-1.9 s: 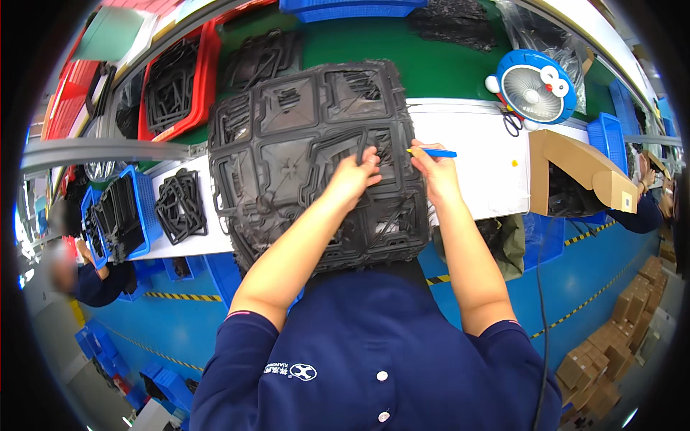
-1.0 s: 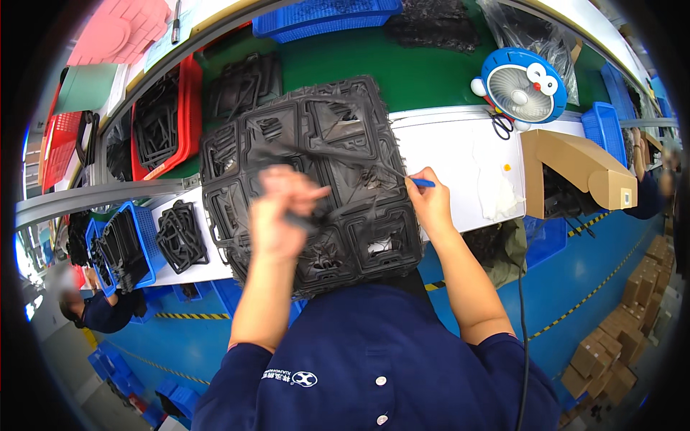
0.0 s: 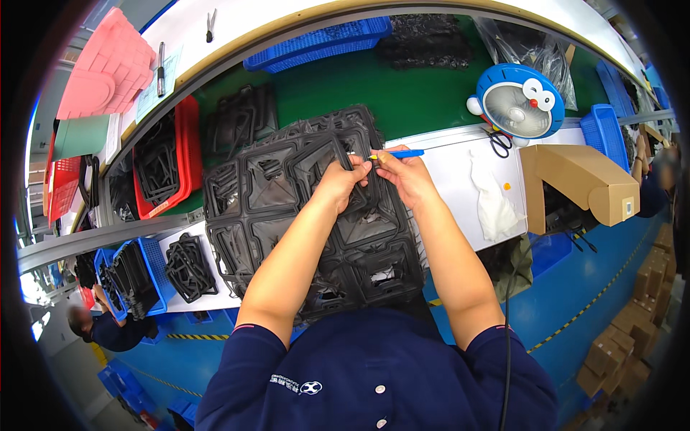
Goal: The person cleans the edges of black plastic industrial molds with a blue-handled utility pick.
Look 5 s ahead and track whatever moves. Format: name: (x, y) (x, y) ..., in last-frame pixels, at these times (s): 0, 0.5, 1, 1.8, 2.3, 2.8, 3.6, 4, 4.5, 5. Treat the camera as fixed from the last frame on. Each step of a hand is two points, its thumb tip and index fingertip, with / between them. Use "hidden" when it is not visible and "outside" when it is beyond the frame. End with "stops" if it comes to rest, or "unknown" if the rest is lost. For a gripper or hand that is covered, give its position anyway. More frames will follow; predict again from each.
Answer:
blue-handled utility pick: (400, 154) (386, 174) (448, 168) (345, 158) (343, 160) (364, 156) (334, 187) (340, 191) (332, 205) (413, 201)
bunch of black square molded frames: (327, 175) (323, 178) (171, 238) (275, 187) (277, 192) (213, 193) (276, 232) (277, 231) (275, 235) (157, 296)
tangle of black scrap trim: (373, 215) (373, 215) (379, 189) hidden hidden (324, 156) hidden hidden hidden (316, 220)
left hand: (369, 163)/(366, 164) (363, 178)/(360, 179) (150, 244)/(154, 211) (305, 175)/(309, 176) (313, 179)/(311, 179) (195, 200)/(202, 188) (312, 212)/(312, 210) (320, 215)/(316, 211) (311, 220)/(306, 216) (146, 298)/(147, 288)
right hand: (383, 153)/(384, 151) (375, 170)/(382, 169) (436, 165)/(443, 167) (325, 159)/(330, 160) (322, 163)/(328, 164) (352, 157)/(359, 155) (315, 194)/(322, 192) (320, 196)/(325, 196) (323, 207)/(332, 207) (393, 205)/(402, 206)

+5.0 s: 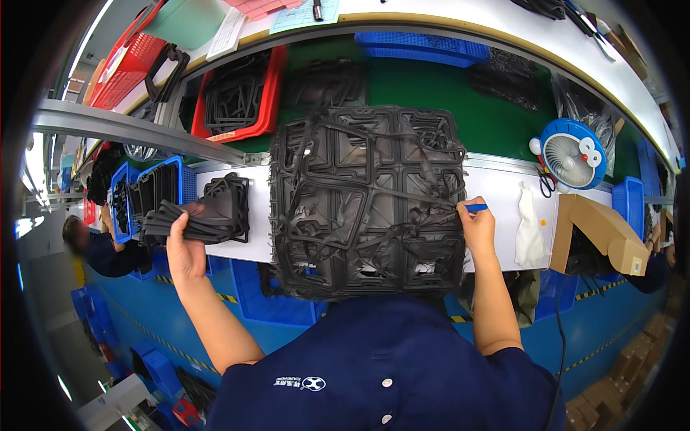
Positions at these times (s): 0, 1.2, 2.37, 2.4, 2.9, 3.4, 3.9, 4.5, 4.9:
blue-handled utility pick: (475, 207) (375, 141) (361, 144) (361, 144) (362, 149) (408, 156) (348, 172) (341, 167) (344, 172)
bunch of black square molded frames: (199, 215) (327, 146) (305, 148) (306, 148) (301, 149) (171, 212) (277, 177) (284, 198) (285, 194)
tangle of black scrap trim: (377, 199) hidden hidden hidden hidden (369, 156) (391, 181) (397, 184) (397, 184)
left hand: (186, 214)/(190, 204) (349, 154)/(344, 148) (327, 151)/(327, 146) (328, 151)/(328, 146) (317, 151)/(317, 144) (188, 198)/(189, 187) (286, 174)/(283, 170) (315, 189)/(314, 183) (317, 186)/(318, 179)
right hand: (459, 205)/(465, 208) (356, 138)/(361, 141) (340, 140)/(345, 143) (340, 140)/(346, 143) (351, 148)/(359, 149) (395, 155)/(401, 153) (329, 176)/(338, 173) (318, 169)/(325, 168) (323, 172)/(330, 172)

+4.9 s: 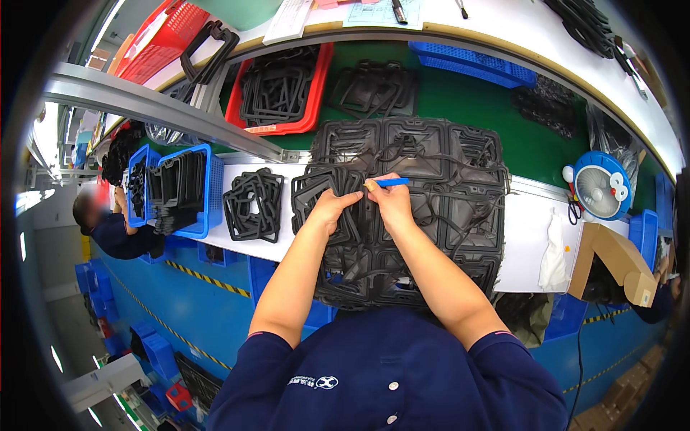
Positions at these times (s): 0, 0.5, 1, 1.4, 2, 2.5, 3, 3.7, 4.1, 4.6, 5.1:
blue-handled utility pick: (389, 182) (391, 184) (393, 190) (568, 249) (532, 295) (546, 343) (585, 395) (577, 370) (560, 350) (506, 293) (508, 294)
bunch of black square molded frames: (327, 199) (328, 198) (330, 199) (242, 209) (368, 72) (369, 89) stops
tangle of black scrap trim: (442, 201) (442, 201) (443, 201) (495, 207) (494, 225) (503, 275) (546, 365) (563, 328) hidden hidden hidden
left hand: (359, 194)/(359, 186) (364, 193)/(359, 186) (333, 194)/(331, 181) (210, 197)/(220, 178) (366, 99)/(373, 89) (362, 122)/(366, 101) (459, 290)/(464, 287) (478, 289)/(469, 284) (477, 288)/(471, 286) (483, 291)/(481, 288) (484, 293)/(482, 290)
right hand: (368, 180)/(374, 181) (370, 183)/(377, 184) (385, 188)/(390, 189) (554, 232)/(556, 236) (520, 284)/(525, 287) (538, 337)/(543, 339) (584, 390)/(586, 391) (576, 360)/(576, 360) (556, 337)/(557, 340) (497, 288)/(497, 286) (497, 288)/(498, 289)

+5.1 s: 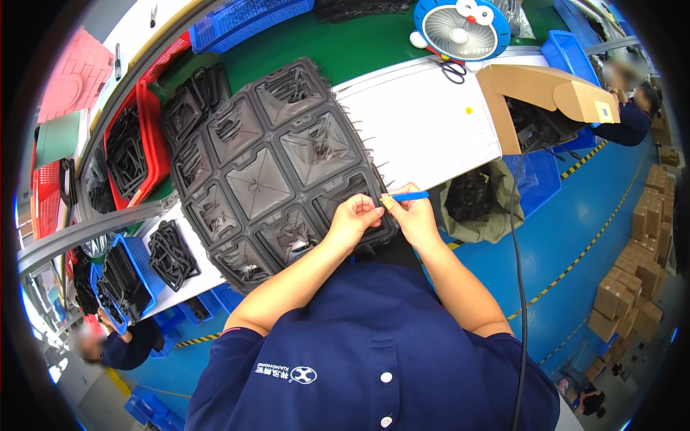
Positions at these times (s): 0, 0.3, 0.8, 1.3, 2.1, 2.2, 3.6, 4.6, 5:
blue-handled utility pick: (406, 196) (408, 188) (418, 185) (361, 143) (367, 124) (382, 124) (331, 78) (273, 100) (266, 95)
bunch of black square molded frames: (345, 203) (344, 203) (268, 167) (316, 158) (312, 141) (251, 137) (266, 109) (223, 146) (221, 139)
left hand: (382, 210)/(377, 208) (366, 209)/(363, 207) (281, 163)/(289, 136) (331, 136)/(334, 135) (315, 127)/(316, 130) (238, 126)/(251, 120) (276, 93)/(280, 91) (245, 122)/(246, 120) (244, 121)/(245, 122)
right hand: (386, 198)/(390, 197) (397, 189)/(403, 190) (401, 185)/(409, 186) (342, 150)/(346, 146) (356, 127)/(362, 128) (369, 127)/(375, 129) (322, 80)/(327, 78) (257, 110)/(263, 106) (247, 106)/(253, 103)

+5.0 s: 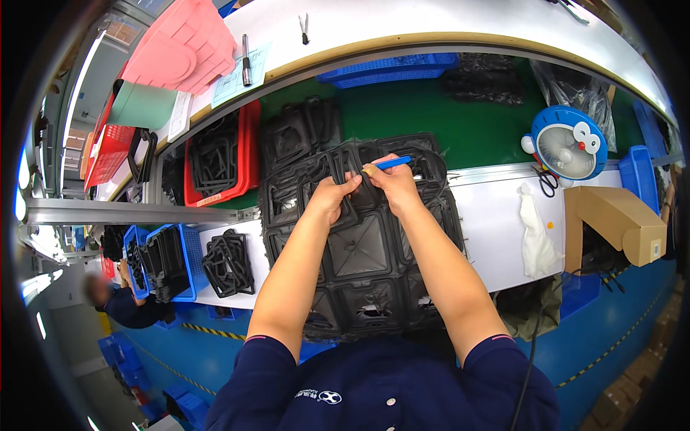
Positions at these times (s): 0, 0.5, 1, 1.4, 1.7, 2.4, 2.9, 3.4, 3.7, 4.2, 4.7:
blue-handled utility pick: (389, 163) (386, 166) (407, 164) (361, 187) (351, 178) (354, 187) (344, 190) (343, 168) (439, 205) (418, 241) (410, 232)
bunch of black square molded frames: (329, 185) (329, 188) (200, 224) (294, 199) (293, 196) (294, 196) (295, 194) (159, 277) (236, 286) (344, 244) (342, 246)
left hand: (359, 178)/(357, 177) (358, 179)/(354, 178) (174, 237)/(181, 219) (319, 197)/(321, 195) (321, 191)/(322, 189) (324, 196)/(324, 188) (324, 196)/(320, 188) (125, 290)/(129, 280) (242, 274)/(255, 272) (381, 243)/(380, 244) (387, 241)/(383, 237)
right hand: (368, 166)/(374, 165) (364, 171)/(370, 171) (400, 163)/(406, 162) (344, 188)/(350, 186) (331, 179)/(338, 177) (331, 183)/(336, 183) (322, 186)/(328, 188) (336, 174)/(343, 169) (416, 204)/(423, 203) (400, 246)/(405, 242) (391, 233)/(395, 231)

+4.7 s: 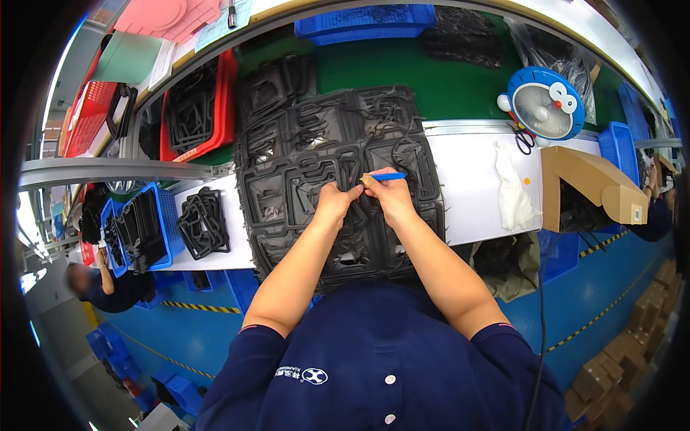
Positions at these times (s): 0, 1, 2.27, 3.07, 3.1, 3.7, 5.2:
blue-handled utility pick: (385, 177) (413, 176) (360, 158) (343, 163) (341, 164) (352, 153) (422, 219)
bunch of black square molded frames: (317, 190) (206, 198) (271, 87) stops
small bunch of black molded frames: hidden hidden (305, 159) (296, 167) (294, 168) (146, 265) (231, 253)
left hand: (362, 186)/(358, 183) (174, 195)/(184, 185) (335, 167)/(330, 161) (319, 179)/(318, 177) (316, 179)/(314, 176) (149, 268)/(159, 247) (192, 257)/(200, 250)
right hand: (366, 177)/(370, 176) (409, 174)/(413, 172) (340, 162)/(347, 158) (321, 166)/(327, 165) (320, 166)/(326, 166) (335, 164)/(340, 161) (411, 218)/(417, 217)

